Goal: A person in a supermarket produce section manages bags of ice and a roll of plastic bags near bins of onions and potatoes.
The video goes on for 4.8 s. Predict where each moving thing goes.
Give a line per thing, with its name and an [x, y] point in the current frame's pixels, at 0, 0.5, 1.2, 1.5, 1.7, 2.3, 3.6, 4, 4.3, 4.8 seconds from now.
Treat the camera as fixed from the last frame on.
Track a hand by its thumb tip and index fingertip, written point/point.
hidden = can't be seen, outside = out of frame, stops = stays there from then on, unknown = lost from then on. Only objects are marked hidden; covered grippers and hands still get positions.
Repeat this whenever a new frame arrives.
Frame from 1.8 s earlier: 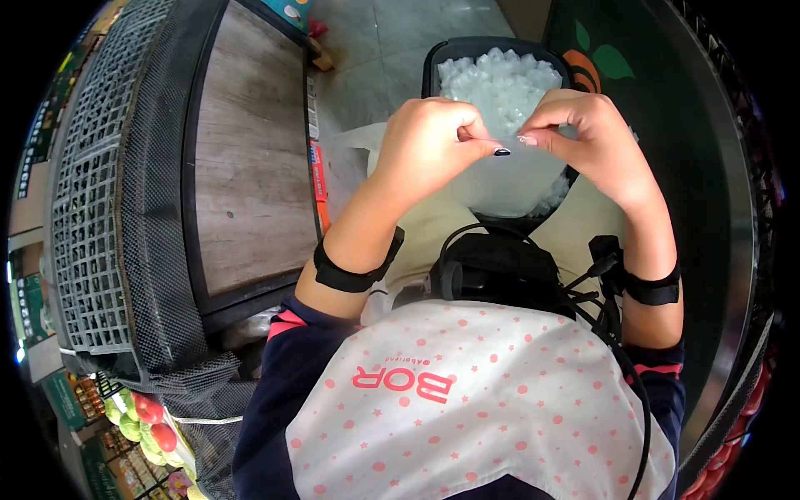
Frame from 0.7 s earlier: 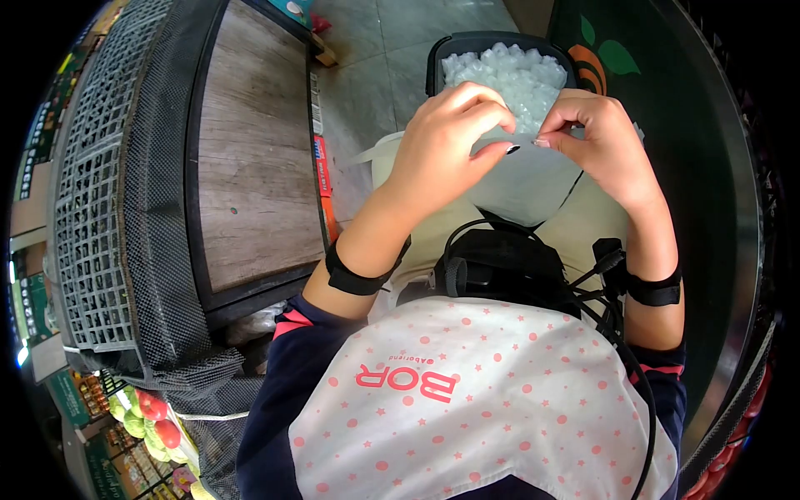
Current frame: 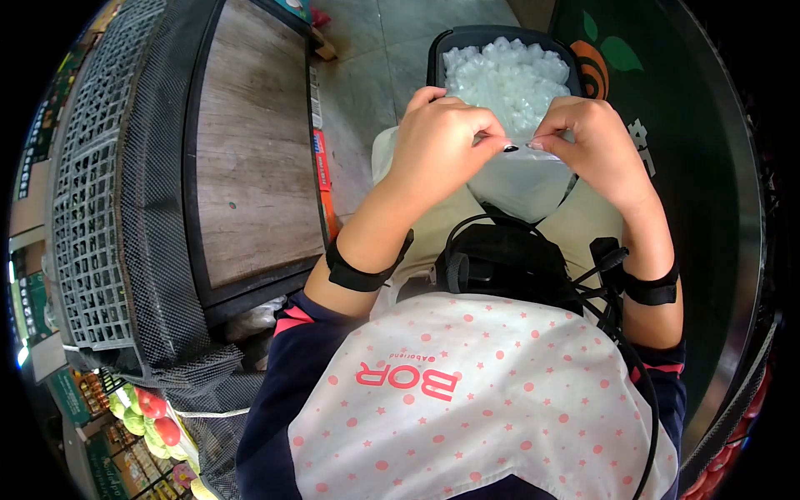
clear plastic bag: [519, 172] [520, 174] [521, 179] [521, 180] [521, 168] [518, 190] [495, 130] [521, 139] [503, 145] [511, 123]
left hand: [501, 138]/[495, 135] [506, 142]/[513, 128] [506, 142]/[521, 134] [505, 144]/[515, 138] [479, 148]/[474, 141] [468, 187]/[449, 187] [459, 73]/[456, 74] [454, 141]/[455, 136] [445, 147]/[448, 141] [433, 119]/[451, 101]

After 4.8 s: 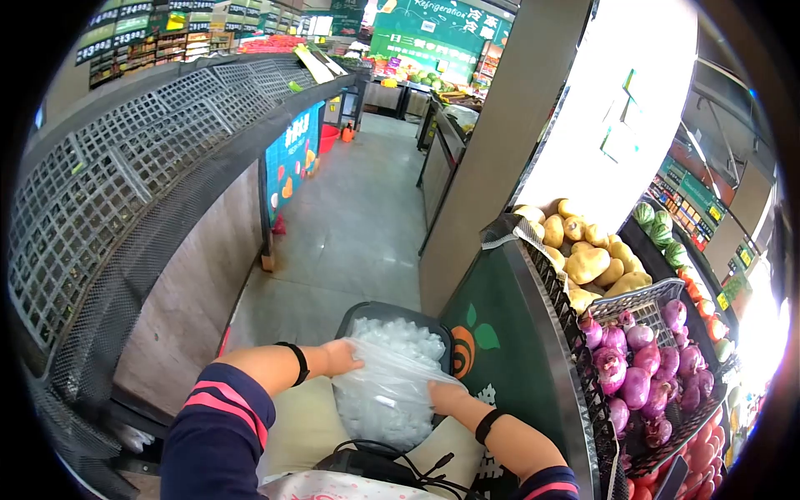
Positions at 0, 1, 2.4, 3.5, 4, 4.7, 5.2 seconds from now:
clear plastic bag: [390, 385] [404, 373] [429, 375] [393, 395] [445, 341] [417, 355] [374, 378]
left hand: [338, 369]/[354, 360] [353, 358]/[357, 353] [370, 382]/[368, 383] [329, 408]/[325, 417] [392, 381]/[394, 375] [397, 390]/[402, 384] [376, 390]/[366, 386]
right hand: [438, 401]/[432, 385] [448, 391]/[449, 387] [492, 353]/[486, 352] [463, 363]/[457, 364] [444, 341]/[426, 328] [457, 308]/[453, 305] [378, 375]/[389, 380]

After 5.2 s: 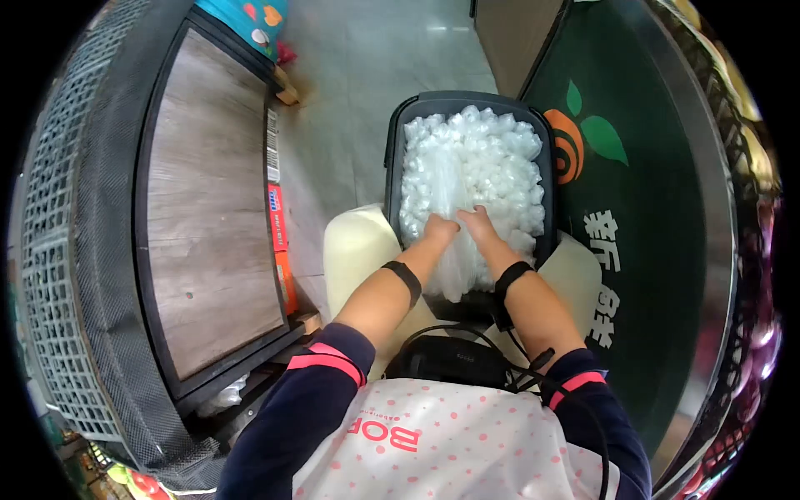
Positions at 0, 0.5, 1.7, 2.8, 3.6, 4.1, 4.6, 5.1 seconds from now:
clear plastic bag: [450, 206] [475, 177] [504, 192] [469, 144] [470, 202] hidden hidden hidden
left hand: [455, 224]/[442, 217] [471, 211]/[467, 183] [465, 214]/[468, 208] [442, 156]/[437, 145] [507, 210]/[508, 206] [514, 204]/[514, 200] [516, 204]/[516, 201] [500, 216]/[508, 212]
right hand: [454, 204]/[471, 203] [486, 178]/[479, 174] [532, 176]/[533, 156] [480, 192]/[505, 183] [467, 219]/[473, 204] [544, 188]/[560, 173] [525, 200]/[543, 186] [527, 176]/[544, 160]

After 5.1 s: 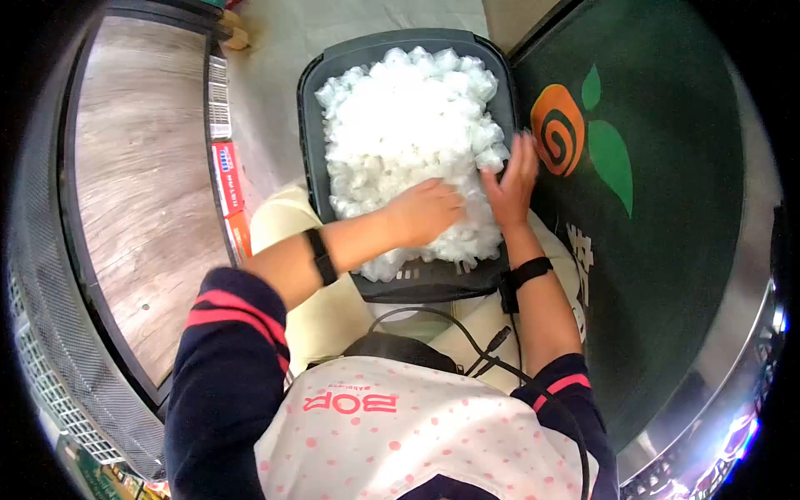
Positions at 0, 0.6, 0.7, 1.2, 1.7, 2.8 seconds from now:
light green plastic stool: hidden hidden hidden [377, 325] [377, 325] [361, 372]
left hand: [453, 215]/[466, 207] [333, 196]/[301, 169] [318, 171]/[283, 161] [319, 170]/[298, 146] [340, 195]/[328, 181] [216, 171]/[226, 171]
right hand: [500, 159]/[528, 139] [499, 172]/[517, 143] [492, 188]/[521, 166] [490, 193]/[518, 177] [512, 188]/[539, 186] [327, 463]/[332, 457]

